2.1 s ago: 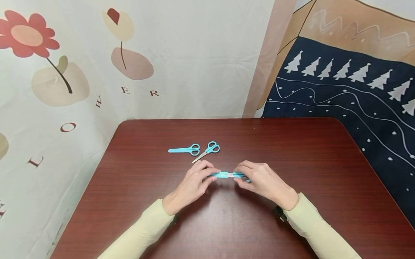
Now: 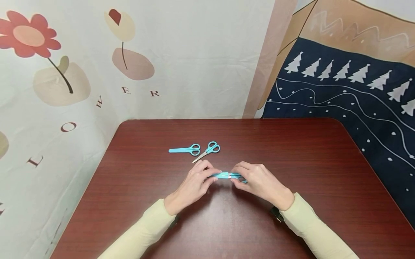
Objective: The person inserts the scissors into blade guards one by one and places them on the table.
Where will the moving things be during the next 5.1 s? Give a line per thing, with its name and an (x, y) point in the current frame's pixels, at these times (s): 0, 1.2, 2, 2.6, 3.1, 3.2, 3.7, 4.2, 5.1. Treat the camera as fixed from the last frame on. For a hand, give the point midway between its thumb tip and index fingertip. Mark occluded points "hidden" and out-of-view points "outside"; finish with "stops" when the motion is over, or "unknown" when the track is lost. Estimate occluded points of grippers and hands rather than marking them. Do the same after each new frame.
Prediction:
light blue scissors: (232, 176) (232, 176) (227, 178) (214, 174) (200, 170) (196, 169) (185, 168) stops
light blue blade guard: (220, 176) (221, 176) (217, 178) (202, 174) (189, 170) (185, 169) (174, 167) (172, 169) (170, 169)
left hand: (214, 177) (216, 177) (215, 180) (199, 176) (185, 172) (181, 171) (170, 169) (169, 170) (169, 167)
right hand: (227, 178) (227, 178) (223, 180) (236, 169) (247, 166) unknown

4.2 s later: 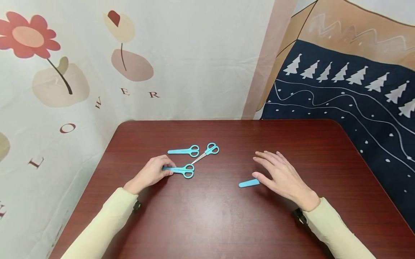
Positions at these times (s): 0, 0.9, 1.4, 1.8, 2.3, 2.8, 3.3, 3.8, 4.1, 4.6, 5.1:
light blue scissors: (207, 153) (207, 153) (207, 153) (207, 153) (207, 153) (212, 155) (219, 156) (235, 153) (246, 156) (262, 161) (274, 163)
left hand: (168, 171) (168, 168) (163, 167) (160, 170) (159, 171) (160, 171) (166, 170) (184, 170) (196, 170) (214, 174) (230, 179)

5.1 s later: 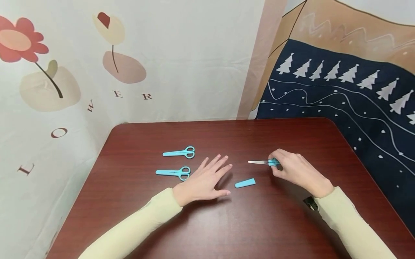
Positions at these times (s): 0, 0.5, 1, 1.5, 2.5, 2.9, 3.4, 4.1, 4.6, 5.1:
light blue scissors: (268, 163) (281, 166) (285, 167) (284, 166) (264, 166) (258, 166) (251, 170) (246, 171) (242, 173) (237, 173)
light blue blade guard: (245, 183) (245, 183) (245, 183) (247, 183) (233, 181) (221, 175) (214, 174) stops
left hand: (225, 179) (240, 182) (243, 184) (243, 186) (227, 183) (216, 177) (209, 177) stops
right hand: (267, 165) (280, 169) (284, 170) (282, 170) (262, 169) (255, 169) (248, 172) (242, 173) (238, 175) (233, 175)

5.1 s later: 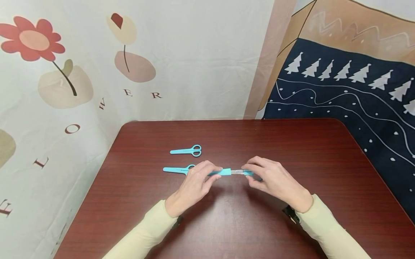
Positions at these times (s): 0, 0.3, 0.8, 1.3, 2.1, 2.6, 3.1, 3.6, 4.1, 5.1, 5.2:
right hand: (240, 174) (239, 174) (236, 176) (234, 175) (234, 174) (234, 175) (233, 174) stops

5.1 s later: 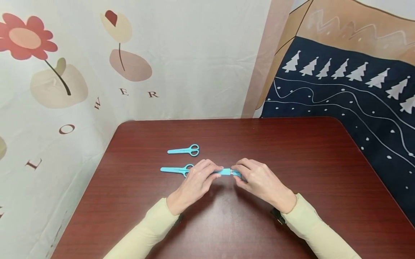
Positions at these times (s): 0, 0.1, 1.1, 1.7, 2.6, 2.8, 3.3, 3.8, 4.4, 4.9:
light blue scissors: (235, 173) (235, 173) (235, 171) (234, 172) (233, 173) (234, 173) (234, 174) (233, 174) (230, 175) (227, 177)
right hand: (229, 174) (228, 174) (230, 173) (227, 174) (227, 175) (228, 175) (227, 176) (226, 177) (223, 178) (220, 180)

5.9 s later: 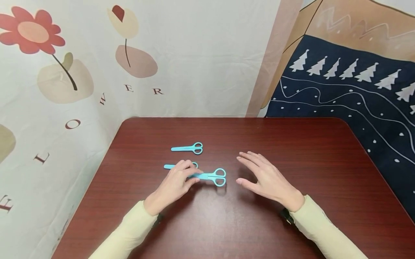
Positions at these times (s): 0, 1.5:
light blue scissors: (213, 176) (183, 185)
light blue blade guard: (200, 176) (171, 184)
left hand: (195, 179) (167, 185)
right hand: (232, 170) (249, 165)

